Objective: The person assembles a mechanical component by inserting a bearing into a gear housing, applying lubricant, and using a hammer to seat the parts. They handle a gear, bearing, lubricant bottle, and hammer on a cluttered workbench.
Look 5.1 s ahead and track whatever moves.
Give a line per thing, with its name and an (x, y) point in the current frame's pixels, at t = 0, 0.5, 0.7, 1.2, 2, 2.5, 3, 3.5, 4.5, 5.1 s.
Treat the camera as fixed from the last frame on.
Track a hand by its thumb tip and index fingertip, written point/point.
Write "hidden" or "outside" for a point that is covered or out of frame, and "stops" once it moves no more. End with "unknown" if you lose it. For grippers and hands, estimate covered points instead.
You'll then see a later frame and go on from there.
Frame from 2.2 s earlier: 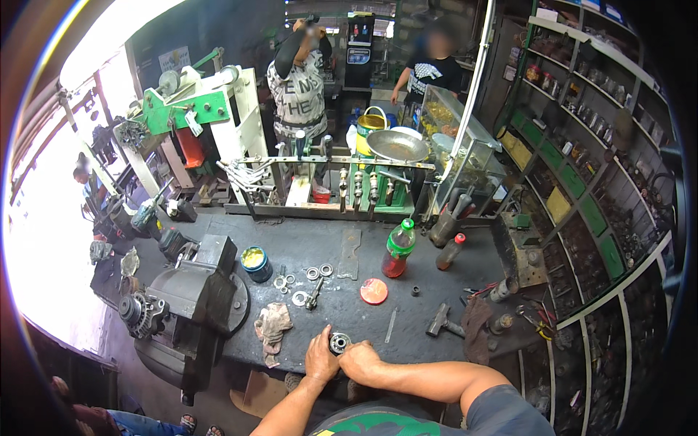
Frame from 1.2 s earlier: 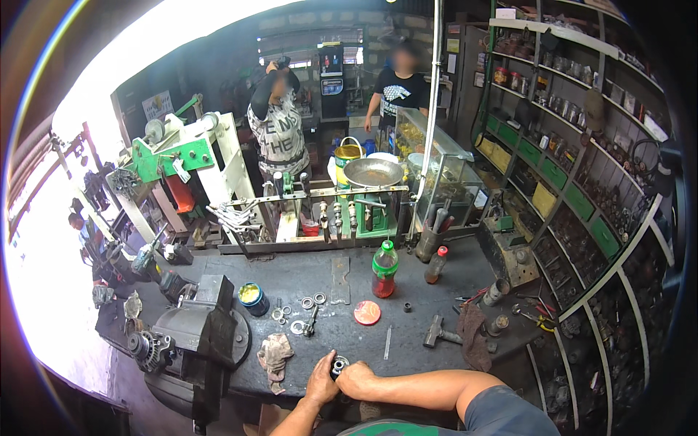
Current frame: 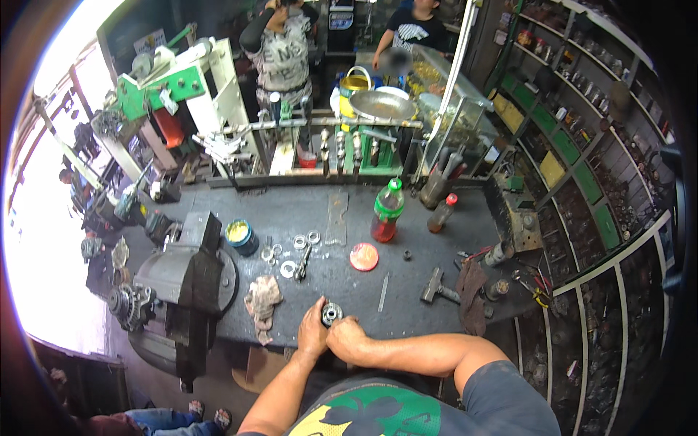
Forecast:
right hand: (340, 340)/(343, 334) (362, 319)/(349, 305) (358, 319)/(341, 301) (350, 334)/(341, 303) (360, 326)/(347, 307) (354, 324)/(349, 316) (342, 348)/(332, 319) (325, 346)/(330, 313) (350, 322)/(332, 299) (331, 338)/(341, 313)

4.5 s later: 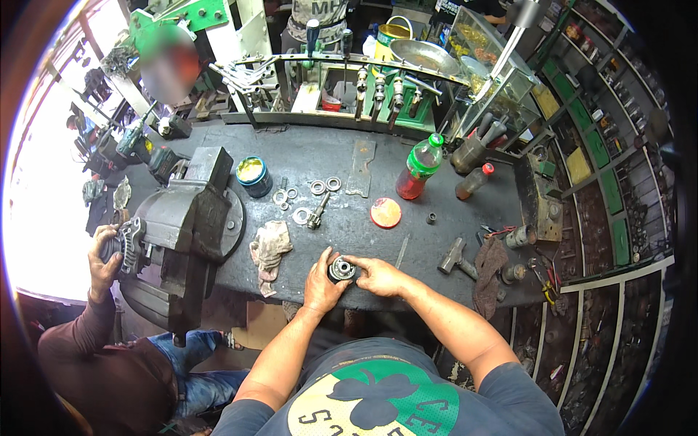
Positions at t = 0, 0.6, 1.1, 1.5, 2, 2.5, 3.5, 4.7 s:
stained beige rag: (270, 250) (270, 250) (270, 250) (273, 241) (321, 263) (265, 250) hidden (261, 253)
left hand: (348, 282)/(329, 248) (350, 279)/(333, 249) (316, 272)/(295, 246) (274, 256)/(268, 248) (331, 276)/(324, 240) (261, 242)/(273, 245) (286, 384)/(284, 390) (278, 295)/(267, 269)
right hand: (361, 282)/(345, 254) (339, 297)/(351, 270) (388, 286)/(390, 268) (370, 284)/(370, 266) (339, 244)/(309, 243) (305, 277)/(280, 264) (301, 322)/(281, 303) (291, 235)/(288, 203)

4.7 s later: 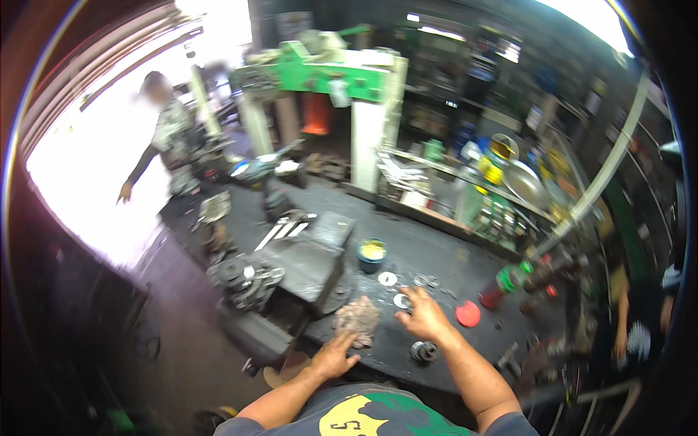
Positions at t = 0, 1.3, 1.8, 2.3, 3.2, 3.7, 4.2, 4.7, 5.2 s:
left hand: (358, 358)/(356, 334) outside outside outside unknown
right hand: (399, 315)/(403, 288) (401, 239)/(400, 226) (395, 250)/(381, 222) (387, 262)/(377, 233) (424, 272)/(424, 237) (459, 338)/(453, 315) (428, 373)/(426, 354) (431, 369)/(434, 346) (446, 365)/(439, 349)

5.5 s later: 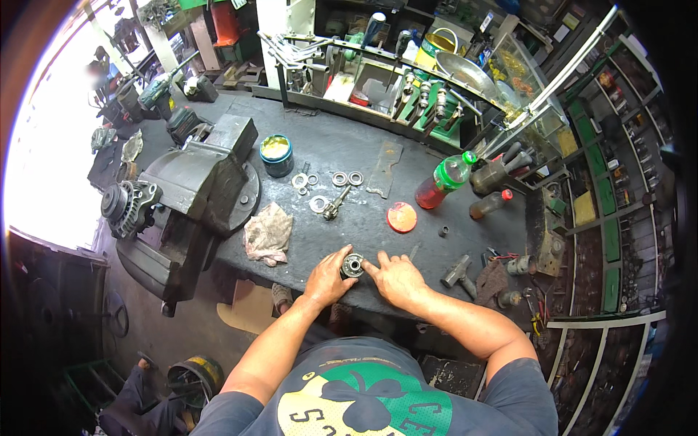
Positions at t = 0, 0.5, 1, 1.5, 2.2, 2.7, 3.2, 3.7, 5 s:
right hand: (380, 278)/(368, 262) (354, 293)/(358, 291) (383, 280)/(368, 263) (364, 287)/(368, 283) (361, 295)/(359, 260) (376, 295)/(366, 267) (362, 292)/(361, 278) (370, 289)/(363, 271) (360, 283)/(349, 256)

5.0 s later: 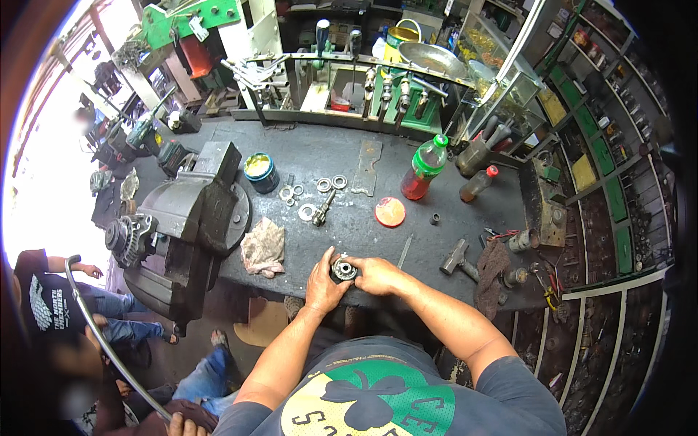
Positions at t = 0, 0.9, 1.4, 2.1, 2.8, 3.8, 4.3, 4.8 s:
stained beige rag: (263, 247) (262, 246) (314, 285) (238, 251) (248, 251) stops
flat metal washer: (287, 193) (287, 193) (287, 193) (287, 193) (282, 188) (340, 291) (363, 264) (348, 270)
left hand: (349, 282)/(330, 248) (258, 256)/(252, 250) (317, 276)/(312, 271) (276, 240)/(266, 224) (281, 190)/(277, 186) (331, 293)/(331, 287) (339, 276)/(325, 254) (337, 274)/(331, 262)
right hand: (357, 284)/(344, 259) (378, 307)/(376, 290) (321, 272)/(291, 283) (386, 313)/(390, 290) (407, 335)/(414, 317) (355, 290)/(354, 288) (374, 263)/(370, 267) (360, 269)/(359, 272)

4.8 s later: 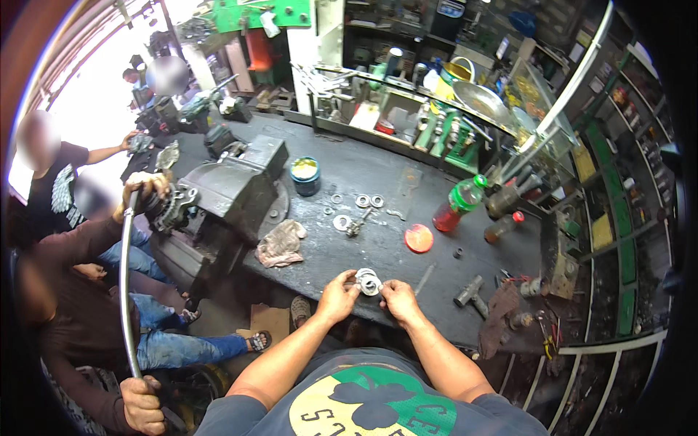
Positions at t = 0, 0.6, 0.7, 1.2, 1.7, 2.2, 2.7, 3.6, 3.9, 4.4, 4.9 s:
left hand: (358, 287)/(355, 275) (365, 277)/(364, 271) (366, 280)/(364, 272) (366, 277)/(364, 270) (366, 278)/(365, 272) (368, 276)/(365, 271) (362, 286)/(358, 278) (361, 283)/(357, 276) (356, 280)/(353, 277) (356, 290)/(350, 280) (364, 298)/(353, 277)
right hand: (381, 286)/(379, 289) (385, 282)/(384, 286) (385, 284)/(385, 288) (384, 280)/(385, 284) (382, 279)/(385, 284) (381, 278)/(384, 286) (377, 280)/(379, 284) (374, 274)/(380, 276) (372, 277)/(376, 276) (362, 276)/(372, 275) (383, 289)/(378, 280)

